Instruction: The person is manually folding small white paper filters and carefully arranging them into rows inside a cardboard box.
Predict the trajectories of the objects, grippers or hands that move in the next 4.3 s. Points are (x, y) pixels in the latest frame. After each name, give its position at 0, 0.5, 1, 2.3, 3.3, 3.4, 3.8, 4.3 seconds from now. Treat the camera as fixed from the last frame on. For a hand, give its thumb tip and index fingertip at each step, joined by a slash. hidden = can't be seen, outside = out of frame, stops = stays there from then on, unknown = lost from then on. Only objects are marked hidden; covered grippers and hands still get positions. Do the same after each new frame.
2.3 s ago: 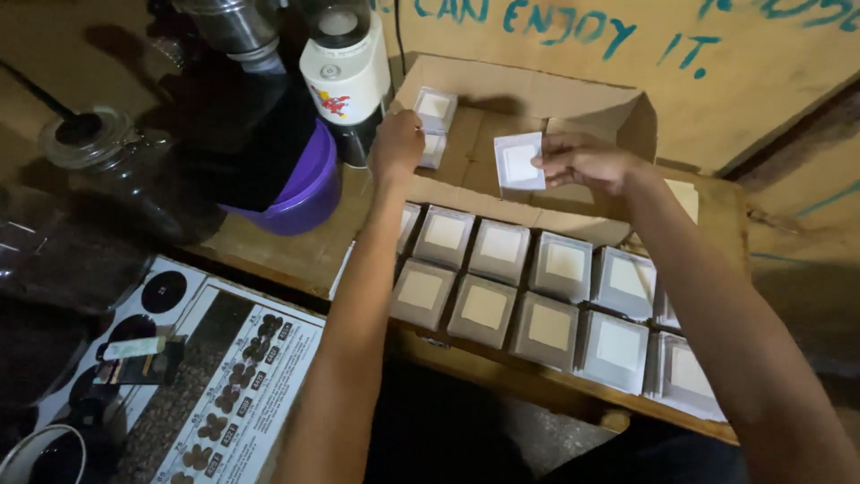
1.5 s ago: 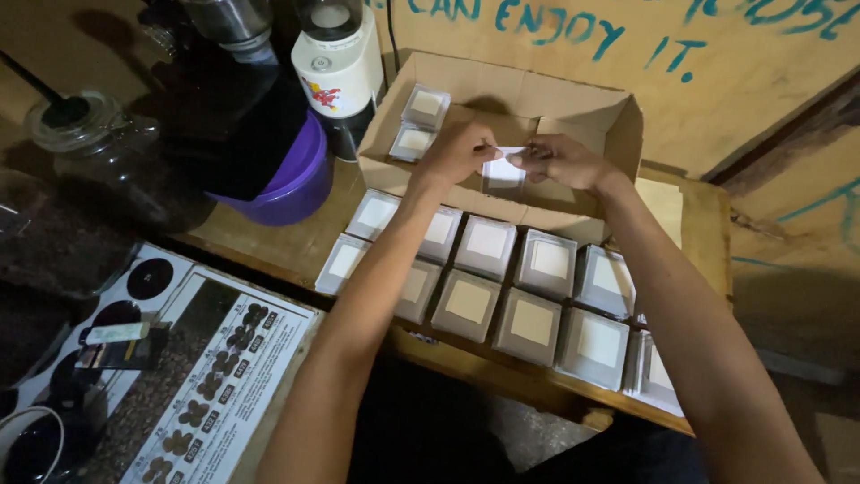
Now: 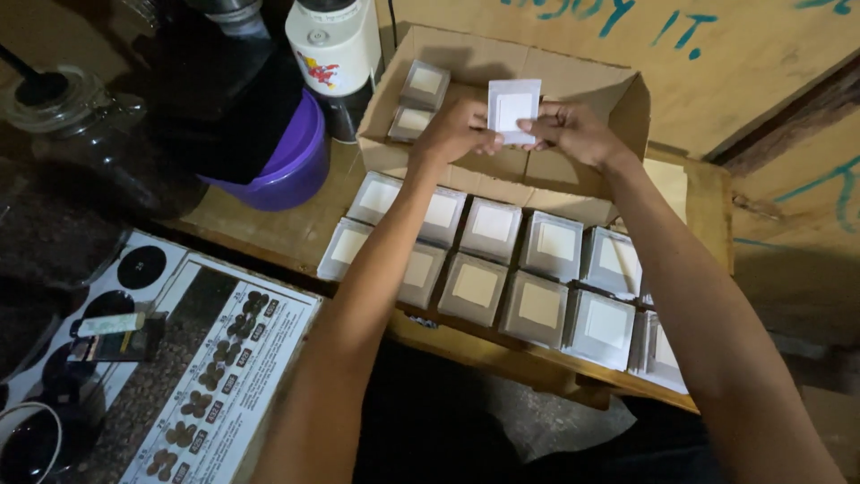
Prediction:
left hand: (502, 142)/(503, 128) (500, 141)/(507, 112) (498, 146)/(505, 118) (507, 158)/(487, 148) (496, 109)/(492, 113) (497, 108)/(485, 106) (520, 122)/(505, 134) (496, 126)/(479, 128)
right hand: (524, 128)/(515, 123) (523, 140)/(508, 141) (528, 122)/(522, 129) (521, 121)/(523, 126) (511, 129)/(518, 131) (515, 129)/(526, 129) (509, 141)/(518, 127) (518, 128)/(522, 122)

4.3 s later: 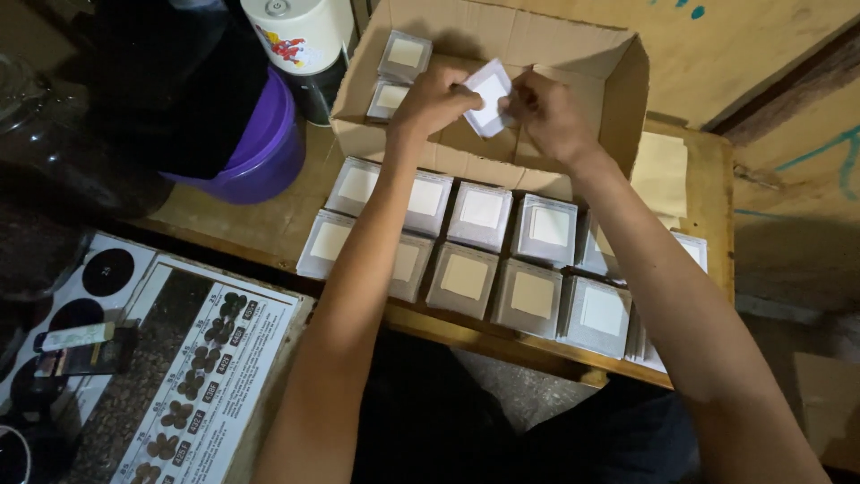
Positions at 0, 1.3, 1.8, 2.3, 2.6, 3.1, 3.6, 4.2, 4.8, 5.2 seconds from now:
white paper drip filter: (489, 97) (470, 62) (489, 104) (475, 79) (492, 103) (485, 88) (483, 85) (498, 94) (500, 114) (493, 84)
left hand: (480, 103)/(462, 106) (465, 73)/(464, 44) (492, 105)/(483, 106) (477, 90)/(472, 85) (490, 107)/(473, 110) (486, 103)/(480, 84) (485, 103)/(478, 84) (483, 100)/(481, 96) (488, 123)/(487, 116) (489, 95)/(483, 80)
right hand: (504, 105)/(509, 98) (504, 101)/(507, 123) (496, 98)/(510, 108) (499, 96)/(493, 114) (501, 87)/(492, 102) (496, 109)/(494, 97) (501, 110)/(495, 96) (520, 92)/(518, 92) (514, 89)/(516, 78) (501, 112)/(504, 97)

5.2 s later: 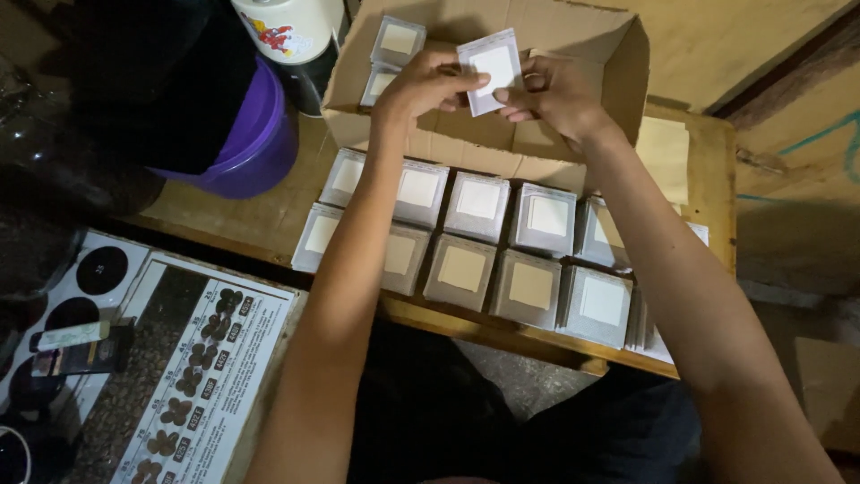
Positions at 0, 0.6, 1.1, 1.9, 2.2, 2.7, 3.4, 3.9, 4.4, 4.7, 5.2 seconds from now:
white paper drip filter: (490, 71) (496, 73) (594, 68) (752, 279) (723, 306) (705, 259) (693, 257) (684, 254) stops
left hand: (486, 83)/(480, 67) (473, 74)/(474, 66) (475, 71)/(468, 76) (570, 117)/(557, 117) (614, 167)/(613, 167) (652, 264)/(677, 257) (658, 255)/(686, 252) (690, 174)/(666, 169) (432, 95)/(451, 81) (390, 87)/(397, 80) (359, 91)/(381, 84)
right hand: (499, 101)/(502, 84) (511, 72)/(514, 95) (643, 65)/(665, 66) (785, 301)/(807, 264) (756, 322)/(770, 293) (737, 269)/(748, 245) (724, 265)/(741, 251) (727, 196)/(724, 204) (591, 147)/(583, 130) (576, 135)/(580, 158) (566, 131)/(581, 161)

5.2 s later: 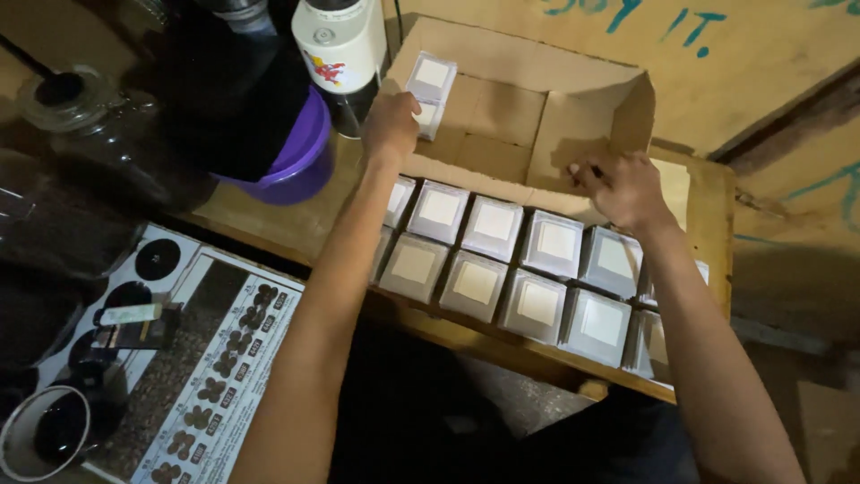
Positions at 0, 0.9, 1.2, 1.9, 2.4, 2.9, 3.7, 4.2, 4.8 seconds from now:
white paper drip filter: (426, 118) (426, 118) (423, 112) (424, 100) (442, 96) (507, 128) (510, 136) (493, 137) (498, 137)
left hand: (397, 120)/(417, 114) (413, 120)/(415, 108) (414, 105)/(410, 91) (417, 97)/(412, 80) (407, 81)/(402, 56) (448, 84)/(444, 90) (497, 110)/(489, 113) (483, 101)/(483, 120) (507, 109)/(494, 110)
right hand: (577, 166)/(590, 193) (448, 107)/(453, 98) (433, 97)/(440, 98) (440, 112)/(438, 110) (453, 86)/(458, 92) (517, 116)/(521, 111) (513, 109)/(516, 110) (523, 117)/(507, 85) (514, 128)/(507, 116)

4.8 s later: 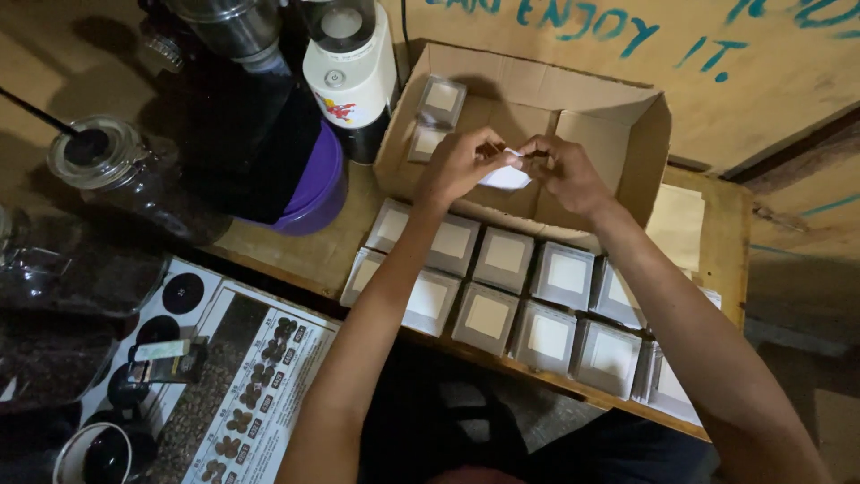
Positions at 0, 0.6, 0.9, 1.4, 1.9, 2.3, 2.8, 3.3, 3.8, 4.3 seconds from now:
white paper drip filter: (505, 171) (511, 167) (507, 156) (509, 158) (500, 138) (504, 138) (513, 145) (511, 146) (513, 146) (520, 127)
left hand: (513, 155)/(500, 152) (507, 142)/(503, 146) (497, 130)/(495, 139) (508, 152)/(494, 152) (496, 131)/(486, 130) (505, 134)/(495, 129) (512, 164)/(505, 152) (520, 170)/(502, 166) (502, 136)/(494, 153) (507, 144)/(505, 152)
right hand: (521, 171)/(513, 159) (530, 142)/(525, 143) (531, 134)/(530, 143) (522, 138)/(530, 163) (527, 144)/(527, 139) (508, 168)/(503, 170) (516, 145)/(527, 152) (517, 149)/(532, 149) (523, 139)/(529, 140) (522, 138)/(533, 138)

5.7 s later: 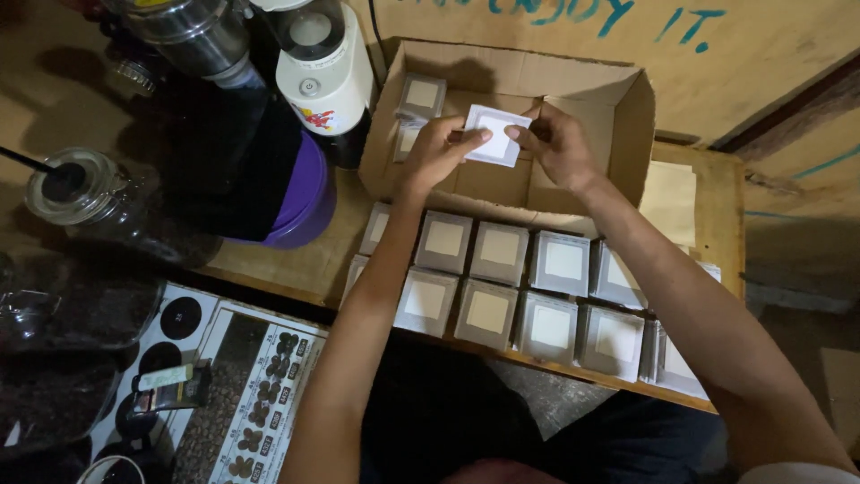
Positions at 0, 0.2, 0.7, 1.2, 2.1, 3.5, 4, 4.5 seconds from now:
white paper drip filter: (496, 136) (495, 148) (490, 134) (491, 135) (493, 134) (491, 207) (435, 291) (412, 308)
left hand: (486, 136)/(479, 144) (490, 151)/(477, 156) (479, 125)/(474, 143) (488, 138)/(473, 146) (480, 133)/(466, 147) (461, 209)/(456, 182) (410, 289)/(409, 268) (394, 305)/(393, 292)
right hand: (505, 134)/(514, 130) (516, 122)/(523, 124) (501, 136)/(507, 141) (505, 132)/(511, 140) (507, 126)/(508, 134) (509, 216)/(519, 207) (455, 295)/(459, 286) (439, 309)/(438, 278)

